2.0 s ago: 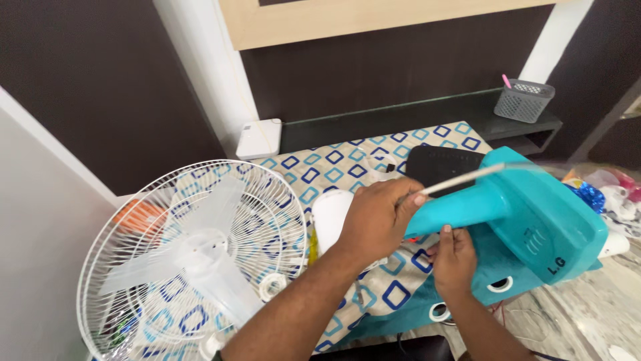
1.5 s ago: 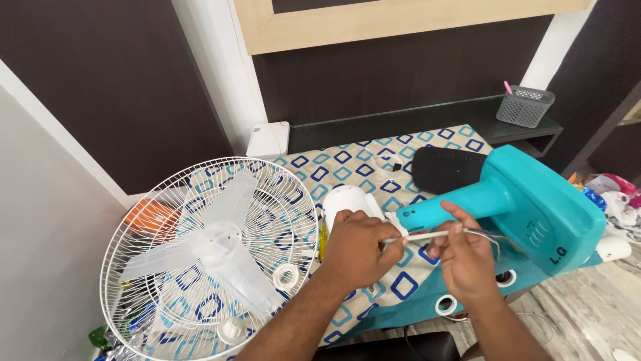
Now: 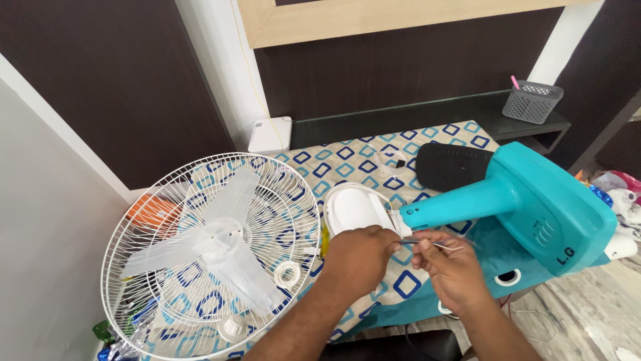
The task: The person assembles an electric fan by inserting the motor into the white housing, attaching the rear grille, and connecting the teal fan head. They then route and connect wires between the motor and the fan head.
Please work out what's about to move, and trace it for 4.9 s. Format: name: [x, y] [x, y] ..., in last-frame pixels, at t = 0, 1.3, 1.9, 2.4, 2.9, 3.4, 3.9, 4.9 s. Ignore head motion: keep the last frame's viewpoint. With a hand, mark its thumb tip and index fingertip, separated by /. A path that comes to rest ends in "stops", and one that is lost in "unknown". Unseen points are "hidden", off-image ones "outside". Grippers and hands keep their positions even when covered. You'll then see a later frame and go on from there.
teal fan base with neck: [515, 198] [515, 198] [515, 198] [519, 190] [513, 188] [540, 188] [538, 191] [495, 203]
motor wire bundle with white sleeve: [411, 242] [408, 241] [390, 217] [386, 214] [416, 226] [418, 229] [410, 209] [409, 200]
left hand: [397, 246]/[396, 247] [404, 244]/[399, 250] [382, 225]/[381, 230] [377, 221]/[377, 227] [407, 226]/[402, 227] [405, 225]/[404, 225] [402, 211]/[401, 209] [381, 216]/[399, 201]
right hand: [425, 242]/[417, 239] [426, 240]/[419, 238] [450, 220]/[442, 219] [451, 203]/[447, 202] [441, 205]/[435, 206] [472, 197]/[467, 199] [505, 193]/[492, 196] [481, 186]/[457, 197]

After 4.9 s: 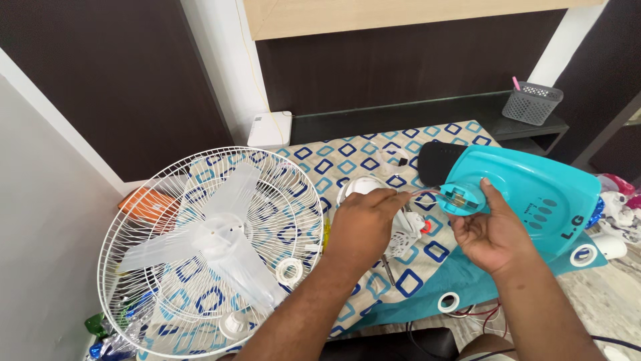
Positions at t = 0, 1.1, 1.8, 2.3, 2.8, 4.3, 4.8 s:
motor wire bundle with white sleeve: [417, 194] [429, 194] [427, 191] [427, 193] [429, 197] [419, 187] [427, 199]
left hand: [388, 210]/[407, 195] [412, 205]/[418, 194] [407, 198]/[425, 185] [410, 203]/[421, 188] [412, 207]/[416, 199] [398, 195]/[410, 179] [423, 200]/[420, 196]

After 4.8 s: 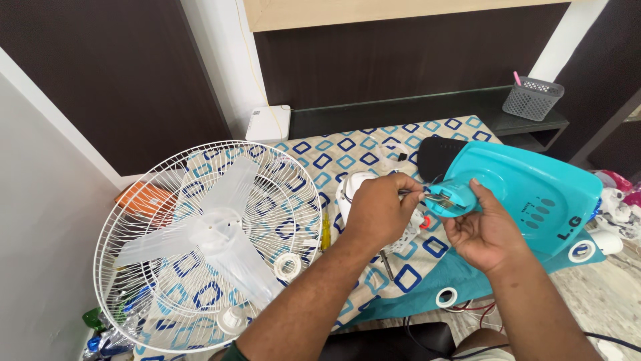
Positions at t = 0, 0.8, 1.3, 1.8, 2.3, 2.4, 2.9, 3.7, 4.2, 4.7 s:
motor wire bundle with white sleeve: [425, 195] [427, 189] [430, 198] [429, 194] [434, 191] [432, 189] [434, 190] [433, 189] [427, 182] [429, 180]
left hand: [421, 196]/[418, 192] [414, 194]/[426, 183] [433, 211]/[424, 201] [423, 199]/[430, 191] [425, 190]/[426, 190] [423, 190]/[425, 188] [422, 200]/[420, 193] [431, 192]/[429, 149] [429, 183]/[422, 157] [428, 190]/[421, 154]

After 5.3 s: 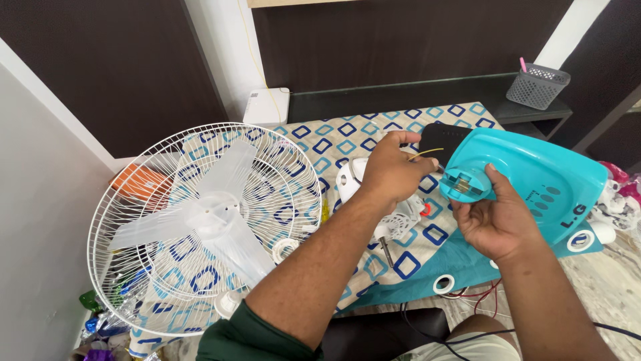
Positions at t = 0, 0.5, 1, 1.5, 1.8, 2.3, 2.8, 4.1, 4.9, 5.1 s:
teal fan base with neck: [505, 182] [505, 182] [505, 182] [505, 181] [505, 181] [505, 181] [502, 181] [501, 181] [476, 170] [463, 159]
motor wire bundle with white sleeve: [429, 158] [430, 158] [430, 159] [431, 160] [427, 160] [433, 166] [435, 166] [441, 177] [409, 169] [404, 176]
left hand: [437, 165]/[419, 140] [435, 167]/[419, 143] [436, 167]/[421, 146] [438, 170]/[426, 152] [440, 170]/[436, 152] [439, 176]/[440, 160] [437, 178]/[437, 153] [427, 191]/[434, 177] [403, 174]/[410, 184] [391, 172]/[402, 194]
right hand: [490, 165]/[459, 182] [489, 165]/[460, 180] [490, 166]/[461, 181] [490, 164]/[463, 179] [492, 165]/[461, 179] [491, 166]/[462, 179] [486, 169]/[462, 180] [486, 167]/[458, 181] [484, 169]/[459, 182] [472, 164]/[459, 171]

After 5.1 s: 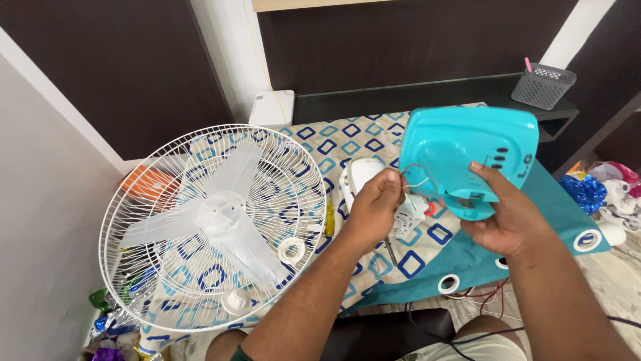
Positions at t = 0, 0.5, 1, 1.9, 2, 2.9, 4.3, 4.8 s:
teal fan base with neck: [467, 160] [411, 132] [362, 134] [238, 145] [217, 146] [150, 229] [183, 196] [190, 203]
motor wire bundle with white sleeve: [408, 178] [405, 195] [385, 208] [374, 223] [361, 223] [319, 224] [325, 235] [325, 237]
left hand: [395, 173]/[406, 194] [378, 156]/[421, 176] [378, 154]/[395, 162] [289, 167]/[299, 161] [277, 176]/[287, 168] [220, 242]/[226, 239] [255, 190]/[251, 196] [275, 196]/[257, 202]
right hand: [475, 165]/[463, 172] [439, 150]/[420, 155] [428, 159]/[404, 167] [354, 211]/[349, 207] [349, 221]/[346, 208] [334, 247]/[322, 228] [327, 230]/[330, 225] [334, 222]/[334, 225]

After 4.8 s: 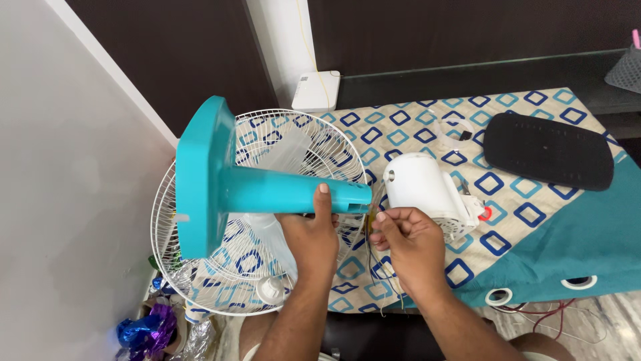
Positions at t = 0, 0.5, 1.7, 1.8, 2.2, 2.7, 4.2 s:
teal fan base with neck: [238, 188] [245, 190] [259, 196] [258, 196] [250, 201] [241, 206] [232, 209]
motor wire bundle with white sleeve: [371, 231] [368, 231] [368, 239] [368, 239] [368, 240] [365, 238] [372, 248]
left hand: [322, 185]/[303, 190] [327, 190]/[314, 194] [342, 199]/[326, 201] [343, 200]/[327, 201] [332, 200]/[315, 201] [323, 201]/[312, 205] [311, 204]/[293, 207]
right hand: [381, 216]/[381, 218] [375, 222]/[373, 222] [371, 228]/[389, 224] [371, 226]/[392, 221] [365, 237]/[385, 222] [364, 234]/[365, 227] [382, 275]/[385, 254]

